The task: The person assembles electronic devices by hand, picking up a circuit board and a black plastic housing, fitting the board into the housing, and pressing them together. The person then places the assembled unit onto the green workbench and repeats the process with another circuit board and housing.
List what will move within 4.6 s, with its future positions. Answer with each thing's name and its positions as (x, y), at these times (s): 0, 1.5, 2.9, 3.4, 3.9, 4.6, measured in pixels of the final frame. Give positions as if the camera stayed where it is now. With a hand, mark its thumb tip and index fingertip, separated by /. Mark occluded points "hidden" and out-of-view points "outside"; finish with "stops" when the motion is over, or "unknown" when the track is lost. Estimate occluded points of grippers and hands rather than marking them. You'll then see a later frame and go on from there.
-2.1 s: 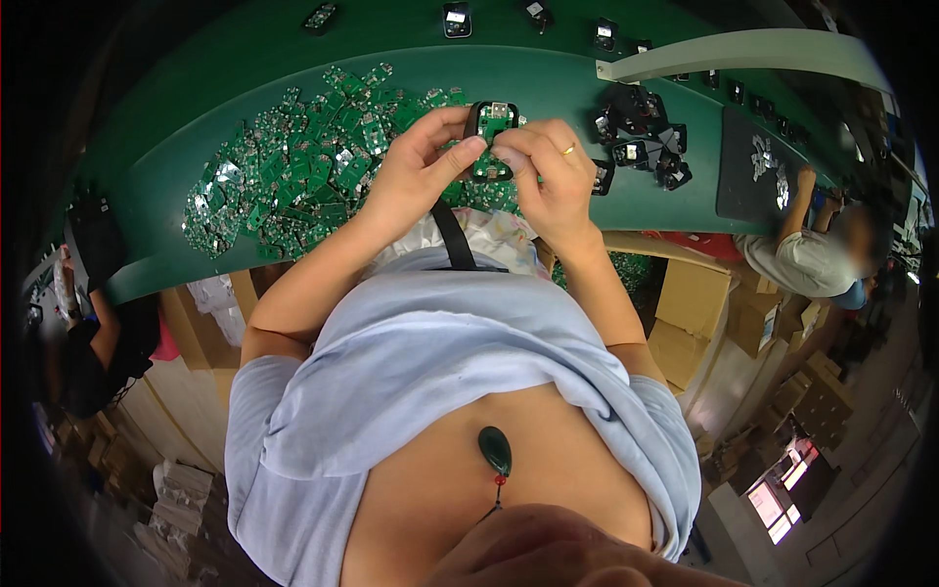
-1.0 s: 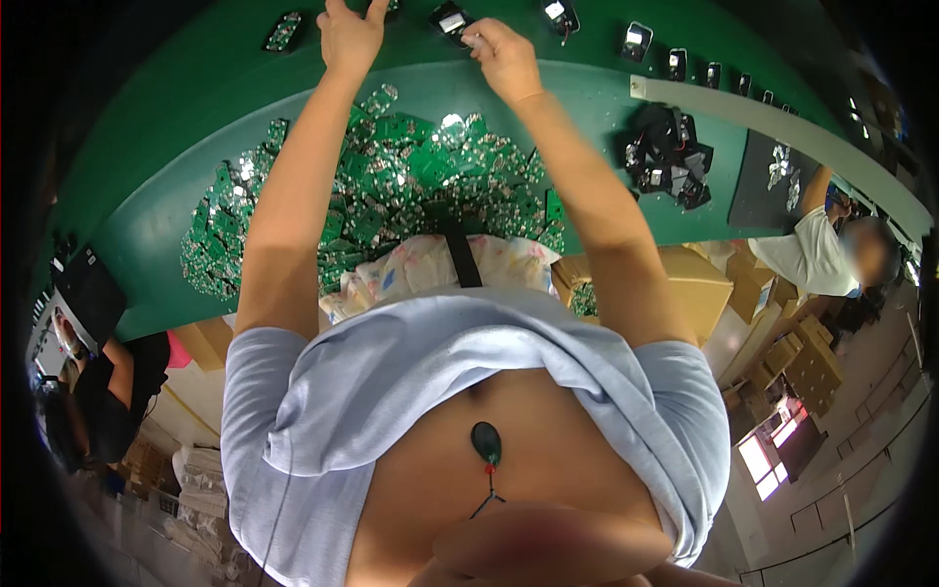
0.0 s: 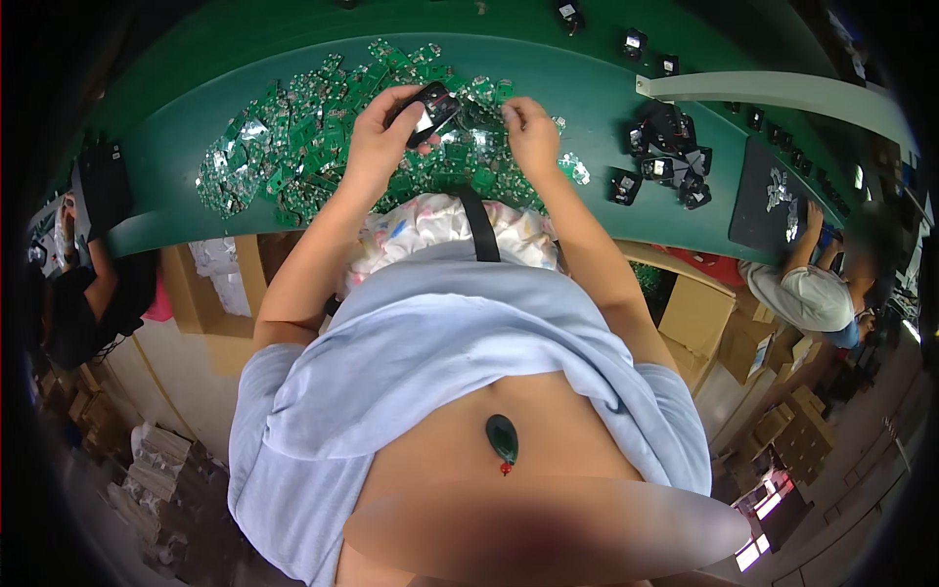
black plastic housing: (427, 113) (480, 101) (504, 145) (500, 160) (498, 159) (492, 166)
green circuit board: hidden (574, 100) (520, 139) (525, 153) (523, 143) (519, 142)
left hand: (419, 103)/(426, 89) (473, 89)/(483, 71) (520, 134)/(532, 117) (534, 160)/(541, 140) (524, 151)/(525, 112) (520, 153)/(526, 122)
right hand: (505, 108)/(508, 104) (571, 113)/(586, 84) (553, 151)/(563, 150) (551, 168)/(561, 164) (550, 177)/(551, 172) (536, 177)/(533, 168)

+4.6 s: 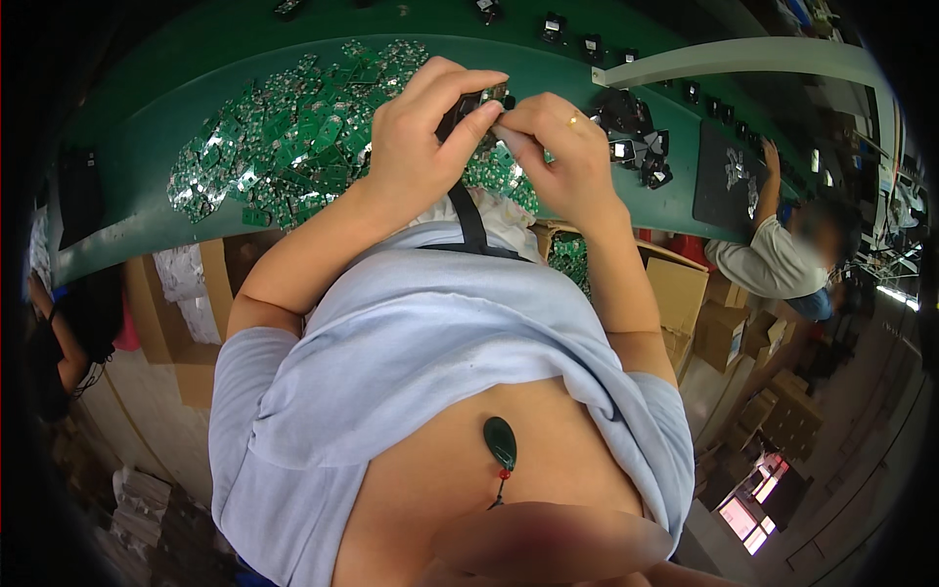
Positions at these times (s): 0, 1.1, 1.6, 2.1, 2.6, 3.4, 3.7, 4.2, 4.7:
black plastic housing: (472, 113) (493, 86) (486, 45) (465, 12) (467, 11) (446, 23) (424, 4) hidden hidden
green circuit board: (494, 100) (501, 79) (500, 44) (475, 10) (474, 9) (446, 21) (424, 5) hidden hidden
black plastic housing: (489, 9) (489, 9) (489, 9) (489, 9) (489, 9) (489, 9) (463, 10) (424, 48) (378, 69)
left hand: (496, 108)/(502, 78) (477, 100)/(474, 90) (478, 91)/(462, 71) (461, 75)/(444, 56) (463, 75)/(445, 56) (437, 61)/(434, 51) outside/(419, 5) (425, 62)/(421, 55) (379, 78)/(373, 74)
right hand: (510, 137)/(509, 123) (500, 116)/(501, 106) (489, 98)/(497, 91) (474, 85)/(482, 76) (473, 85)/(479, 73) (442, 78)/(453, 59) (453, 24)/(492, 25) (441, 67)/(441, 58) (426, 79)/(431, 64)

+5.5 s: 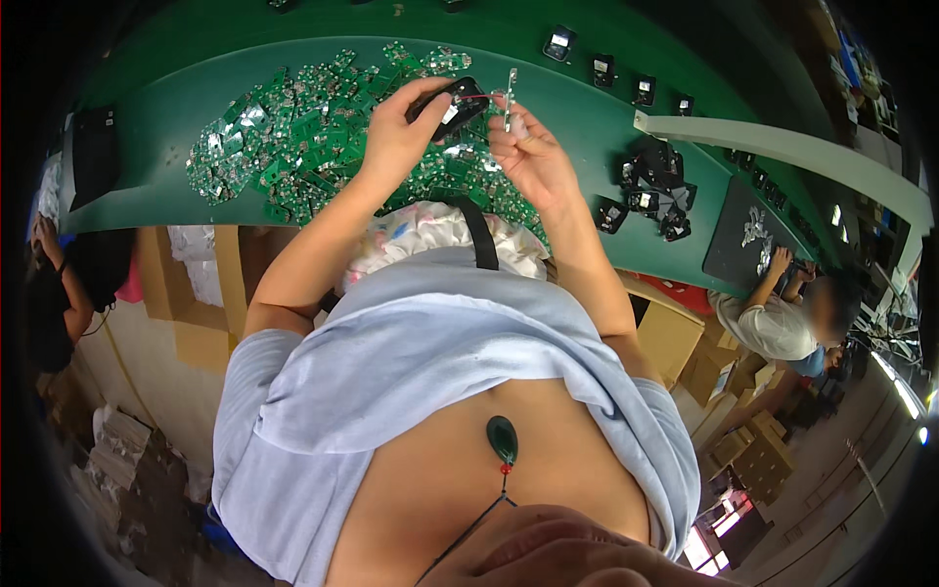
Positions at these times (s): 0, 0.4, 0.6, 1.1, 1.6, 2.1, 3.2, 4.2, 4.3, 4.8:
black plastic housing: (452, 107) (467, 118) (491, 130) (499, 140) (510, 151) (517, 162) (515, 172) (510, 150) (509, 143) (510, 116)
green circuit board: (509, 100) (517, 121) (502, 127) (507, 133) (518, 151) (529, 157) (531, 159) (496, 177) (502, 170) (511, 115)
left hand: (448, 95)/(451, 82) (463, 106)/(468, 92) (491, 123)/(492, 104) (515, 138)/(515, 115) (518, 148)/(530, 141) (535, 154)/(542, 135) (531, 165)/(537, 140) (512, 161)/(519, 133) (512, 153)/(514, 122) (502, 125)/(497, 96)
right hand: (519, 114)/(501, 96) (526, 140)/(510, 120) (512, 142)/(522, 123) (537, 152)/(543, 145) (546, 165)/(554, 162) (544, 189)/(555, 185) (529, 193)/(541, 193) (510, 199)/(518, 183) (515, 192)/(520, 182) (518, 134)/(523, 129)

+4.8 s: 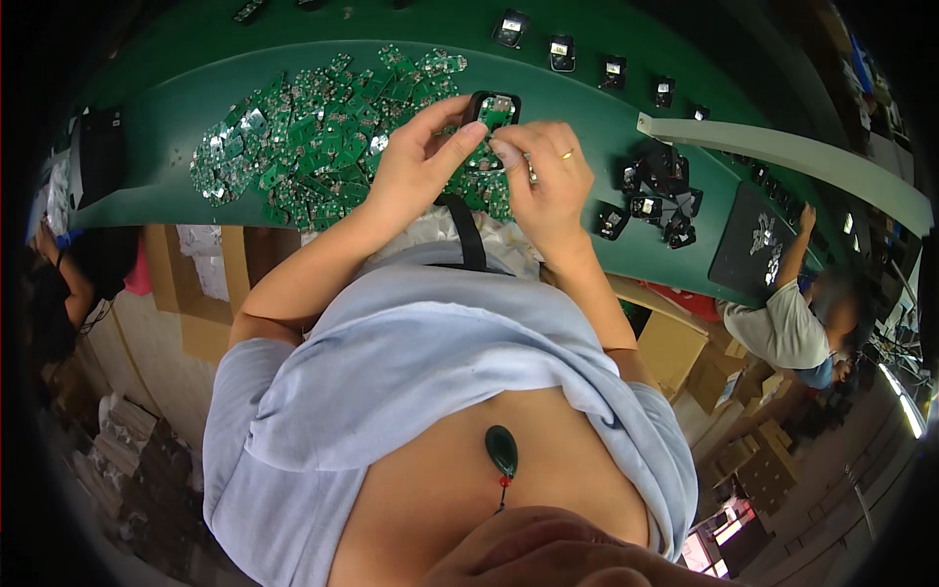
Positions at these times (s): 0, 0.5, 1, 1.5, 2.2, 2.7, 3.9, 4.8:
black plastic housing: (493, 120) (477, 94) (480, 25) (461, 9) outside stops
green circuit board: (494, 119) (477, 91) (480, 24) (465, 8) outside stops
black plastic housing: (511, 28) (511, 28) (507, 37) (441, 84) (436, 123) (473, 192) (491, 165) (509, 194)
green circuit board: hidden hidden hidden hidden hidden (516, 143) hidden (521, 184)
left hand: (484, 129)/(482, 99) (469, 91)/(469, 73) (470, 11)/(464, 20) (444, 76)/(438, 75) (435, 108)/(441, 96) (474, 182)/(488, 171) (502, 150)/(510, 124) (517, 193)/(529, 191)
right hand: (502, 139)/(506, 133) (477, 110)/(505, 78) (502, 49)/(518, 51) (473, 77)/(471, 67) (477, 113)/(480, 113) (515, 172)/(522, 158) unknown

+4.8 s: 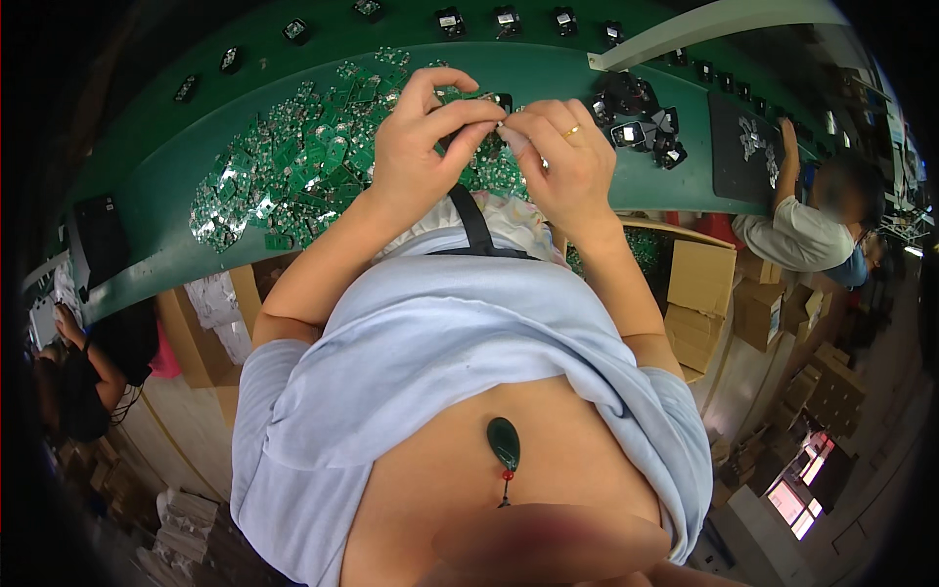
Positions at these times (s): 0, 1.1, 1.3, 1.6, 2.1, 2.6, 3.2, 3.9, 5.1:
black plastic housing: (477, 117) (468, 113) (468, 113) (472, 115) (474, 116) (475, 102) (469, 111) (440, 79) (342, 37)
green circuit board: (486, 109) (483, 104) (484, 102) (492, 104) (494, 103) (482, 100) (460, 138) (449, 84) hidden
black plastic housing: (449, 22) (449, 22) (449, 22) (449, 22) (449, 22) (449, 22) (449, 22) (449, 22) (411, 80)
left hand: (486, 119)/(494, 109) (472, 116)/(477, 79) (479, 116)/(477, 80) (486, 118)/(486, 85) (484, 115)/(484, 86) (471, 111)/(466, 75) (470, 120)/(471, 102) (435, 93)/(433, 78) (393, 58)/(391, 59)
right hand: (515, 125)/(519, 121) (521, 136)/(513, 120) (521, 135)/(510, 120) (520, 132)/(514, 124) (518, 134)/(521, 126) (506, 121)/(524, 91) (489, 150)/(477, 141) (461, 98)/(457, 87) (428, 88)/(415, 83)

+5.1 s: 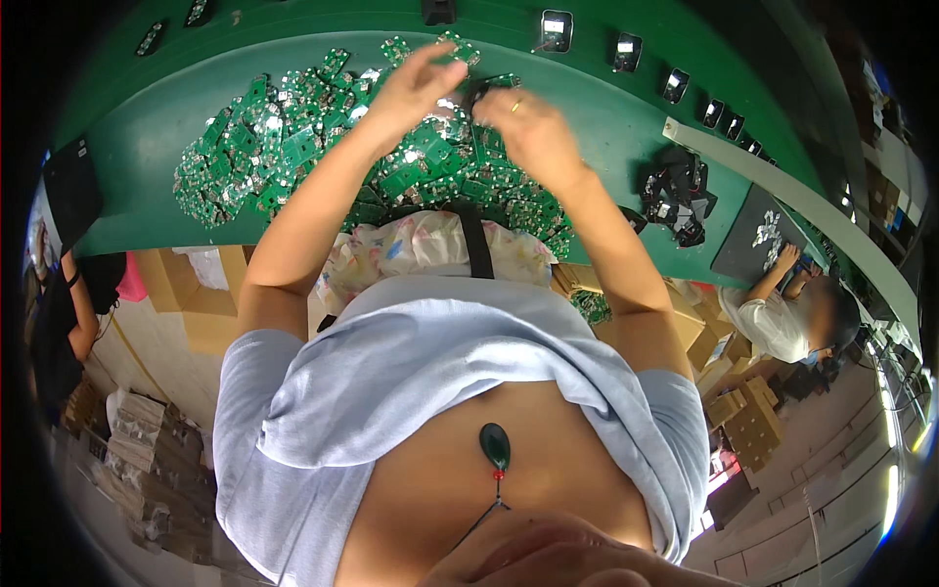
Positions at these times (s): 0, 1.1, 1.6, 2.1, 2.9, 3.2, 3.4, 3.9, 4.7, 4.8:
black plastic housing: (477, 100) (396, 125) (379, 94) (445, 181) (522, 321) (510, 330) (515, 374) (530, 423) (538, 435) (534, 443)
green circuit board: hidden hidden (467, 59) (544, 155) (536, 214) (532, 228) (525, 237) (542, 267) (560, 270) (561, 272)
left hand: (464, 66)/(457, 49) (418, 118)/(431, 105) (391, 98)/(384, 80) (443, 132)/(442, 117) (521, 219)/(519, 187) (528, 232)/(528, 199) (523, 239)/(534, 208) (542, 270)/(565, 262) (550, 275)/(567, 280) (548, 280)/(562, 282)
right hand: (495, 119)/(482, 111) (458, 114)/(442, 95) (464, 46)/(469, 32) (552, 151)/(555, 146) (550, 242)/(555, 229) (548, 251)/(560, 243) (561, 256)/(572, 253) (559, 271)/(581, 263) (570, 283)/(586, 282) (561, 292)/(578, 291)

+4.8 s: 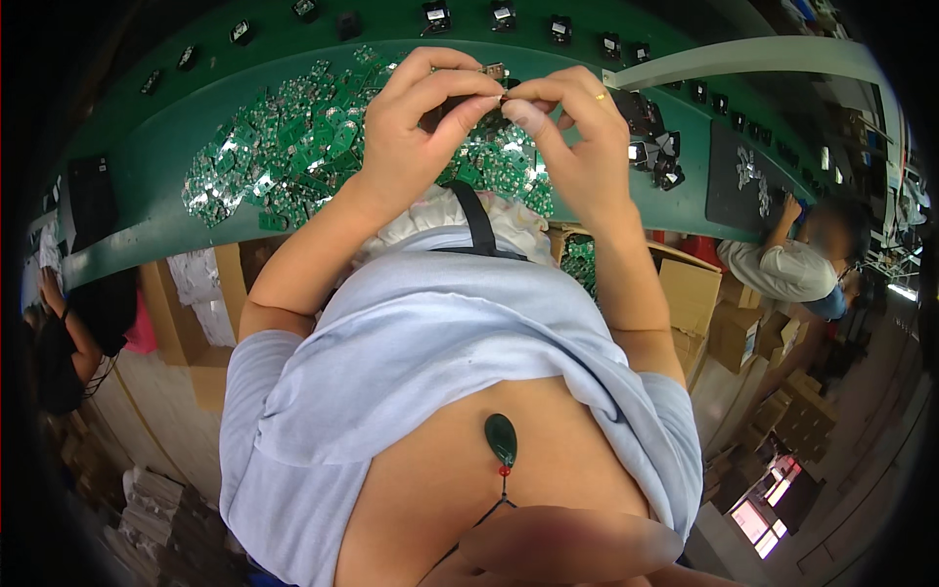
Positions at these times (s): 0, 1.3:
left hand: (489, 102)/(496, 87) (485, 97)/(479, 66)
right hand: (505, 112)/(520, 105) (520, 135)/(509, 112)

